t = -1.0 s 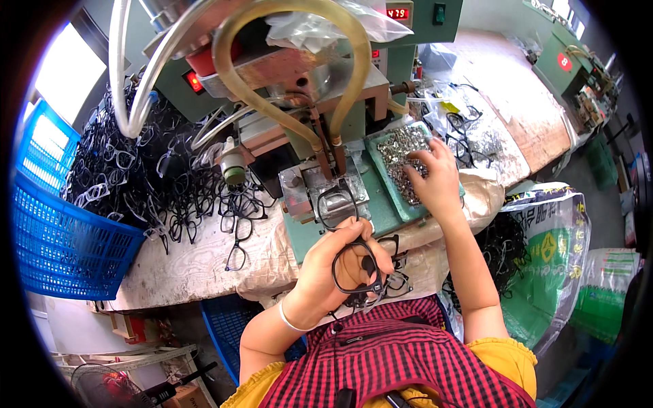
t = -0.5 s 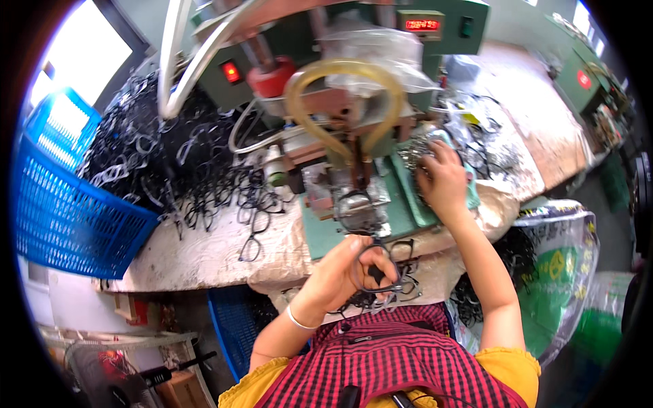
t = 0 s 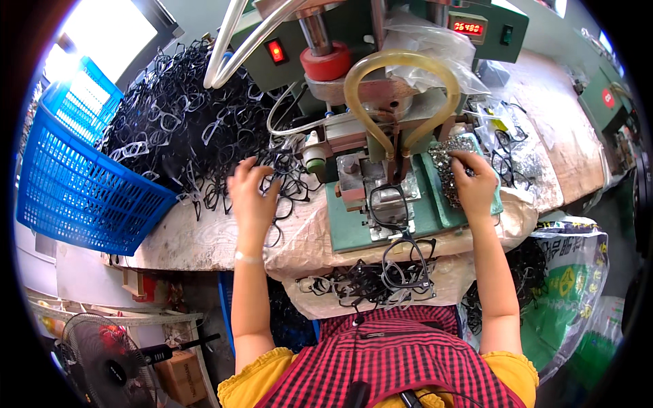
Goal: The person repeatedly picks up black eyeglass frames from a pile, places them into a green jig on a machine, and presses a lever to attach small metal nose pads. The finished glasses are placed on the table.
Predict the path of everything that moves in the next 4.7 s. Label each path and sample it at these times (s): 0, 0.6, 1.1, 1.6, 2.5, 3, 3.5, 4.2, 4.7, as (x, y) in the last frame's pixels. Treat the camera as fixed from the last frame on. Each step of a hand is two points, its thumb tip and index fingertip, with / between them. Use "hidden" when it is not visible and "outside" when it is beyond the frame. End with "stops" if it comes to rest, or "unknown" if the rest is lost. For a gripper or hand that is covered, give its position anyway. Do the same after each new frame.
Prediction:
black eyeglass frame: hidden (277, 186) (278, 165) (401, 236) (399, 235) (399, 235) hidden hidden hidden
black eyeglass frame: hidden hidden hidden hidden (286, 153) (272, 189) (326, 268) (400, 236) (391, 236)
left hand: (273, 183)/(269, 174) (273, 180)/(276, 187) (283, 180)/(288, 160) (402, 245)/(408, 237) (286, 172)/(291, 162) (283, 188)/(284, 175) (319, 215)/(343, 224) (397, 231)/(414, 246) (266, 244)/(261, 238)
right hand: (459, 162)/(457, 156) (442, 176)/(444, 166) (399, 186)/(415, 147) (462, 180)/(466, 173) (453, 161)/(453, 154) (426, 181)/(429, 166) (402, 182)/(415, 146) (454, 171)/(455, 163) (466, 163)/(467, 158)

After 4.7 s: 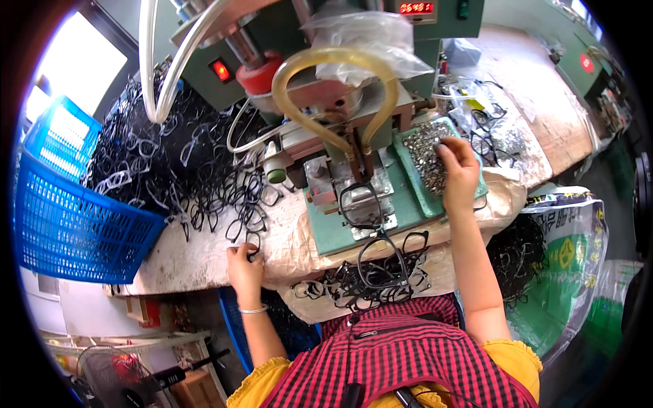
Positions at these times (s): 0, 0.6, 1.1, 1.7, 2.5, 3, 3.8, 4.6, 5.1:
black eyeglass frame: (252, 237) (265, 228) (281, 246) (380, 236) (375, 234) (375, 234) hidden hidden hidden
black eyeglass frame: hidden hidden hidden hidden (261, 178) (269, 192) (377, 232) stops
black eyeglass frame: hidden hidden hidden hidden hidden hidden hidden (253, 169) (251, 195)
left hand: (255, 255)/(250, 250) (254, 209)/(254, 214) (262, 272)/(267, 252) (380, 248)/(383, 237) (262, 182)/(265, 173) (265, 187)/(268, 187) (379, 240)/(385, 234) (271, 174)/(267, 169) (250, 180)/(254, 185)
right hand: (444, 148)/(444, 143) (395, 174)/(396, 158) (371, 180)/(380, 142) (427, 168)/(427, 162) (444, 166)/(447, 159) (384, 174)/(390, 152) (437, 169)/(440, 160) (434, 146)/(436, 140) (422, 178)/(419, 166)

